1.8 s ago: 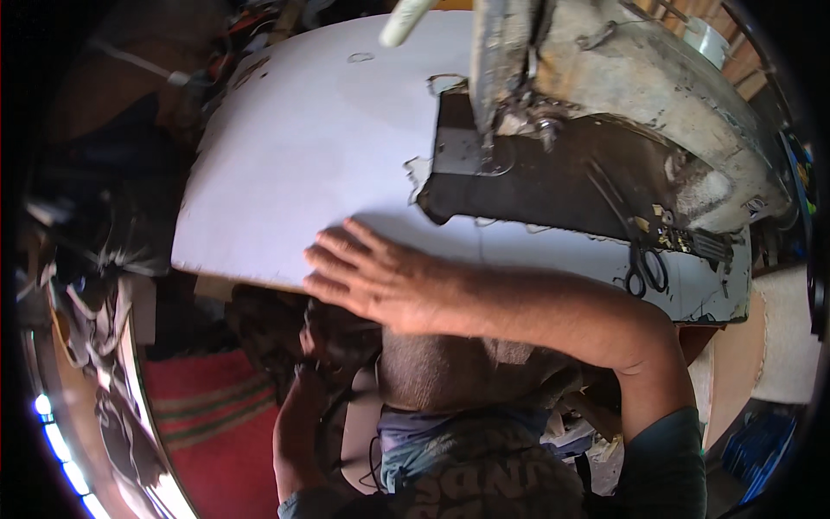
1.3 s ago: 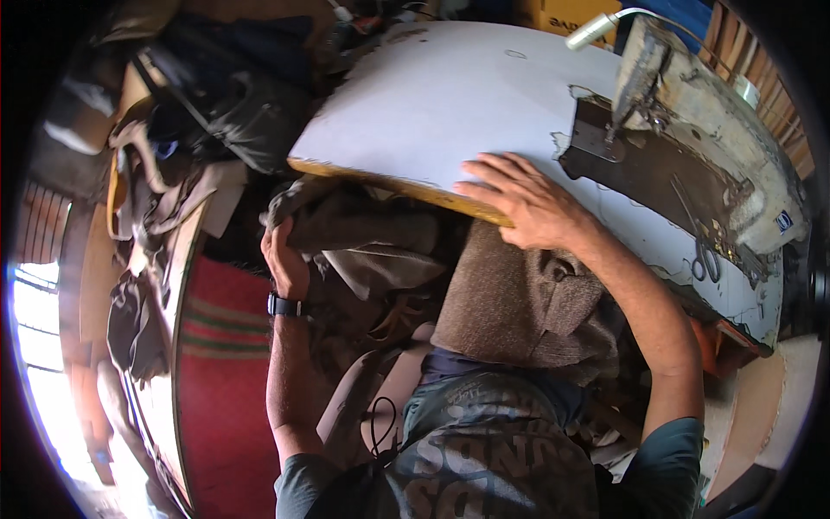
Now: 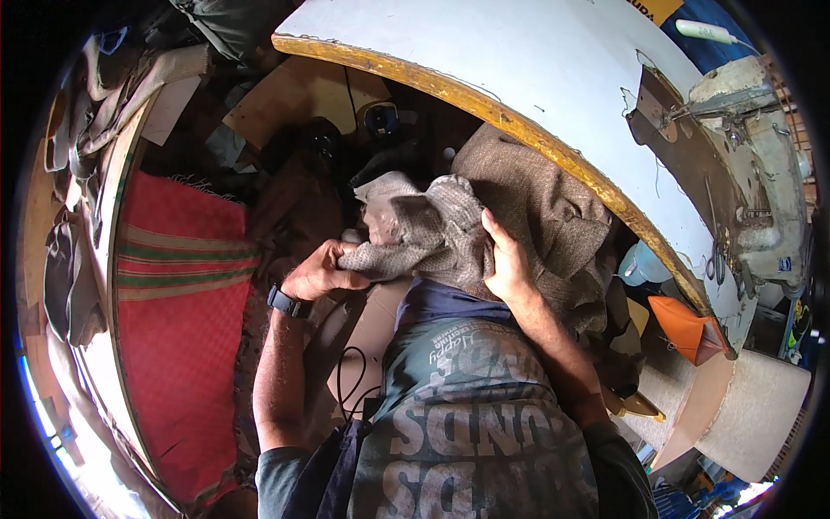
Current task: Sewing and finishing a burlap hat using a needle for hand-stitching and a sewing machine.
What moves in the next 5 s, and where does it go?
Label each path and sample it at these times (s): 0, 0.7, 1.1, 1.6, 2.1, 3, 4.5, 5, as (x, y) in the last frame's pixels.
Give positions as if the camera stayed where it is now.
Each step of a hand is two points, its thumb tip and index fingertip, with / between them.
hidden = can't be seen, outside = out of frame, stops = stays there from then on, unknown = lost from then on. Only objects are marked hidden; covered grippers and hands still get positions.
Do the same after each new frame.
worn beige fabric cover with white lining: (421, 231) (422, 243) (421, 248) (383, 236) (388, 235) (400, 233) (429, 229) (424, 236)
left hand: (366, 285)/(377, 270) (418, 322)/(401, 287) (393, 245)/(405, 235) (332, 238)/(360, 198) (333, 240)/(345, 228) (290, 207)/(331, 223) (374, 237)/(380, 202) (386, 235)/(385, 204)
right hand: (467, 247)/(471, 212) (489, 235)/(472, 231) (477, 248)/(464, 239) (429, 263)/(430, 264) (451, 244)/(455, 243) (455, 236)/(457, 235) (482, 233)/(472, 223) (486, 249)/(483, 253)

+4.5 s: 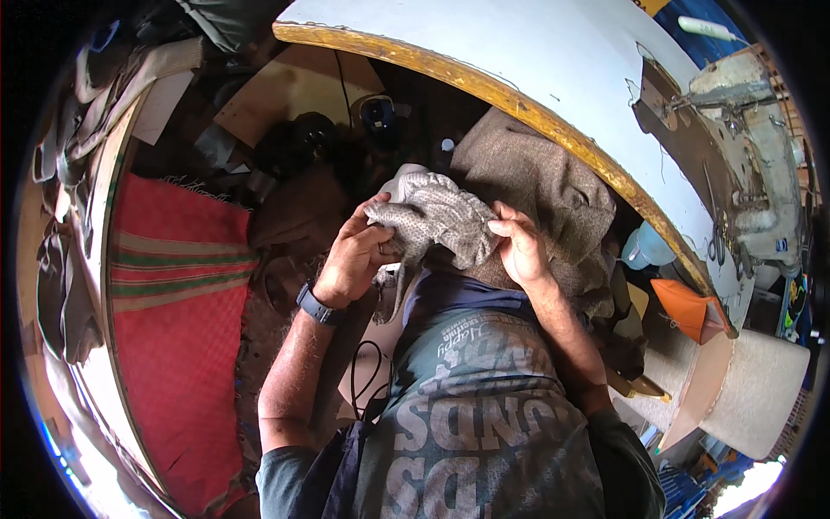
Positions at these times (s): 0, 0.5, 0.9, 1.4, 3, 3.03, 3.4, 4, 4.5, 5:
worn beige fabric cover with white lining: (434, 221) (435, 226) (436, 220) (432, 222) (476, 220) (482, 215) (467, 218) (475, 223) stops
dark gray-brown fabric piece: (65, 296) (65, 296) (65, 296) (65, 296) (65, 296) (65, 296) (56, 305) (56, 301) (55, 307) (55, 311)
left hand: (385, 229)/(389, 193) (399, 226)/(395, 195) (423, 257)/(392, 183) (416, 241)/(402, 179) (378, 225)/(380, 201) (326, 191)/(321, 169) (84, 300)/(72, 315) unknown
right hand: (495, 222)/(484, 212) (497, 238)/(494, 242) (492, 241)/(472, 232) (489, 234)/(493, 242) (584, 236)/(581, 216) (583, 234)/(581, 214) (587, 236)/(585, 213) (589, 241)/(590, 226) (574, 249)/(575, 239) (594, 229)/(596, 216)

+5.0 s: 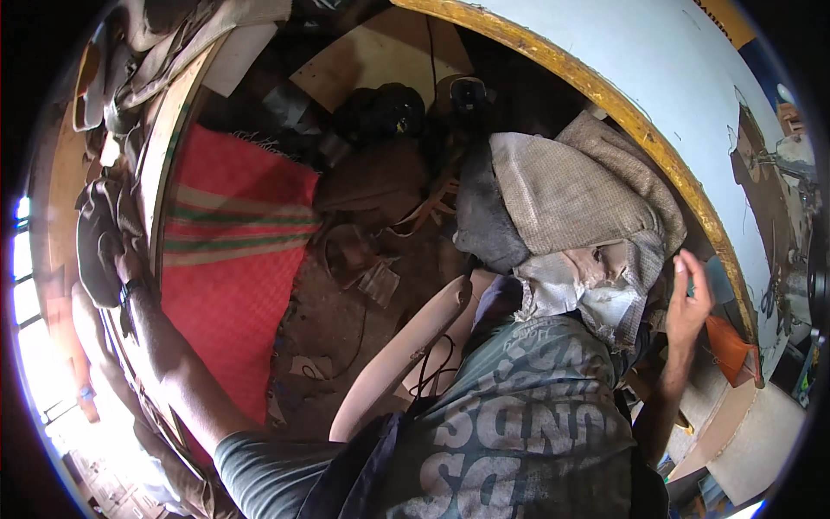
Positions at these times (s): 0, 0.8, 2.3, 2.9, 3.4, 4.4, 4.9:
brown burlap cover: (370, 182) (400, 167) (585, 237) (522, 223) (588, 233) (589, 217) (356, 171)
dark gray-brown fabric piece: (104, 244) hidden (125, 250) stops
left hand: (133, 233)/(120, 231) (446, 177)/(452, 170) (502, 293)/(510, 293) (479, 204)/(486, 177) (579, 188)/(601, 148) (574, 227)/(569, 136) (273, 153)/(274, 130)
right hand: (679, 265)/(684, 252) (633, 155)/(658, 87) (651, 193)/(633, 175) (621, 266)/(606, 255) (670, 239)/(672, 225) (662, 220)/(653, 231) (649, 293)/(659, 280)

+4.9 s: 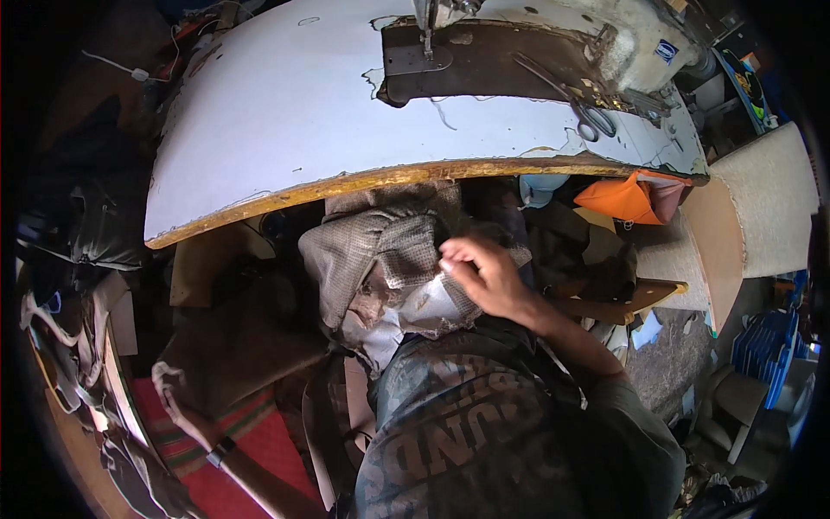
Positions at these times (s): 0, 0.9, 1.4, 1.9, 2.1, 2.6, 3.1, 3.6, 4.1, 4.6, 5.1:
brown burlap hat piece: (402, 199) (402, 199) (392, 258) (391, 247) (381, 260) (394, 246) (390, 253) (377, 271) (379, 273) (376, 270) (368, 271)
worn beige fabric cover with white lining: (383, 275) (313, 344) (319, 296) (297, 246) hidden hidden hidden hidden hidden hidden hidden
left hand: (174, 389)/(166, 376) (276, 340)/(268, 328) (344, 295)/(323, 282) (387, 292)/(383, 283) (449, 325)/(443, 307) (406, 275)/(410, 274) (384, 298)/(385, 275) (362, 299)/(303, 283) (320, 246)/(328, 253) (336, 246)/(352, 246) (339, 249)/(354, 246)
right hand: (439, 270)/(440, 249) (428, 282)/(428, 267) (448, 241)/(446, 233) (448, 247)/(446, 237) (445, 250)/(442, 241) (452, 265)/(451, 257) (451, 253)/(447, 247) (412, 230)/(411, 229) (387, 222)/(400, 231) (401, 224)/(396, 225) (395, 242)/(397, 249)

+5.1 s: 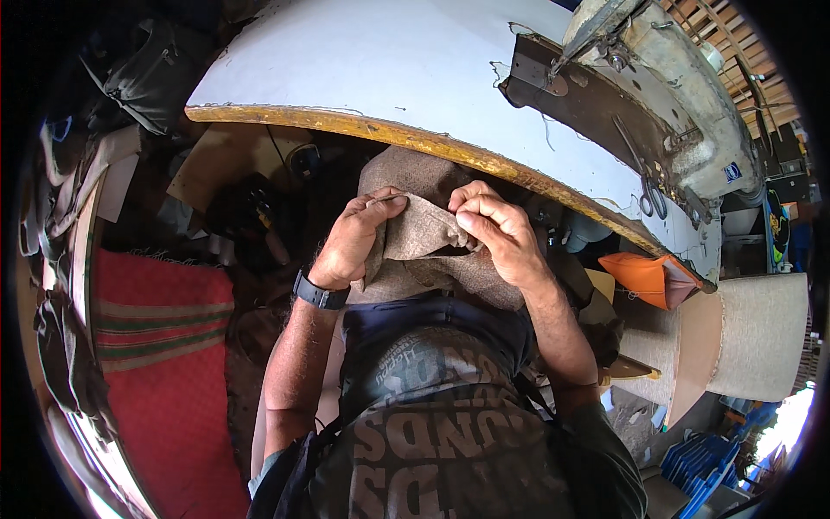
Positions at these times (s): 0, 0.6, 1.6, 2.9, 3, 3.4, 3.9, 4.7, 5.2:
brown burlap hat piece: (421, 234) (420, 231) (414, 236) (421, 233) (419, 232) (407, 217) (408, 232) (454, 241) (430, 236)
black-handled metal scissors: (643, 176) (643, 176) (643, 176) (643, 176) (643, 176) (643, 176) (643, 176) (643, 176) (602, 176)
left hand: (399, 200)/(414, 205) (389, 195)/(405, 193) (404, 153)/(405, 160) (353, 193)/(351, 184) (348, 219)/(346, 211) (399, 215)/(409, 249) (406, 236)/(417, 235) (404, 221)/(408, 219) (436, 235)/(427, 231)
right hand: (460, 219)/(456, 226) (456, 247)/(460, 223) (443, 240)/(450, 211) (473, 217)/(474, 196) (473, 221)/(474, 197) (440, 264)/(437, 258) (413, 246)/(414, 203) (476, 178)/(475, 161) (643, 168)/(644, 141)

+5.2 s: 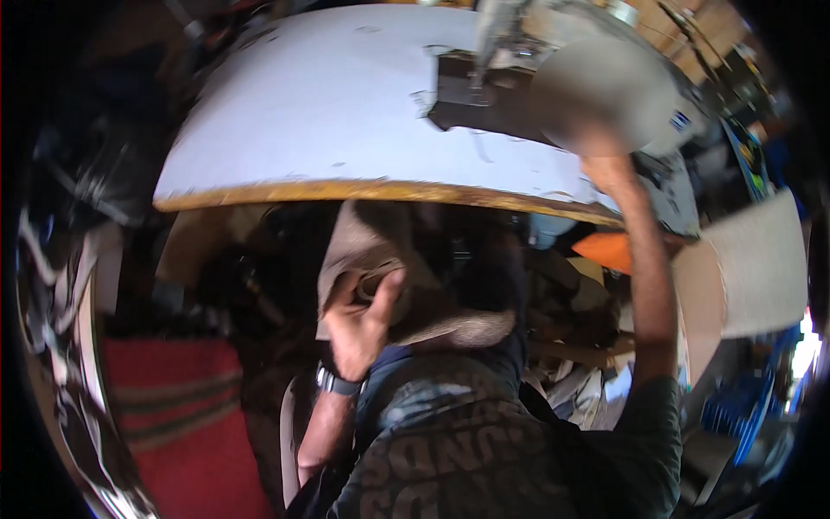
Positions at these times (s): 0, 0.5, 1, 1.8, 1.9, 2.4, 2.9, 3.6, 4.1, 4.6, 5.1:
brown burlap hat piece: (389, 279) (385, 291) (386, 290) (371, 281) (366, 280) (363, 273) (361, 273) (372, 274) (365, 273) stops
black-handled metal scissors: (546, 170) (483, 194) (398, 230) (402, 229) (407, 236) (413, 276) (403, 270) (412, 228) (414, 279) (409, 276) (396, 270)
left hand: (394, 276)/(386, 274) (352, 254)/(341, 216) (386, 283)/(381, 273) (385, 293)/(375, 287) (385, 292)/(375, 287) (387, 288)/(379, 280) (407, 299)/(406, 287) (398, 291)/(390, 292) (375, 290)/(374, 287) (383, 292)/(379, 290) (403, 303)/(396, 300)
right hand: (582, 145)/(576, 118) (559, 129)/(556, 119) (382, 260)/(393, 254) (396, 242)/(402, 246) (405, 250)/(410, 251) (416, 287)/(426, 271) (407, 278)/(416, 262) (400, 237)/(404, 238) (414, 286)/(428, 277) (410, 285)/(426, 278) (398, 276)/(409, 269)

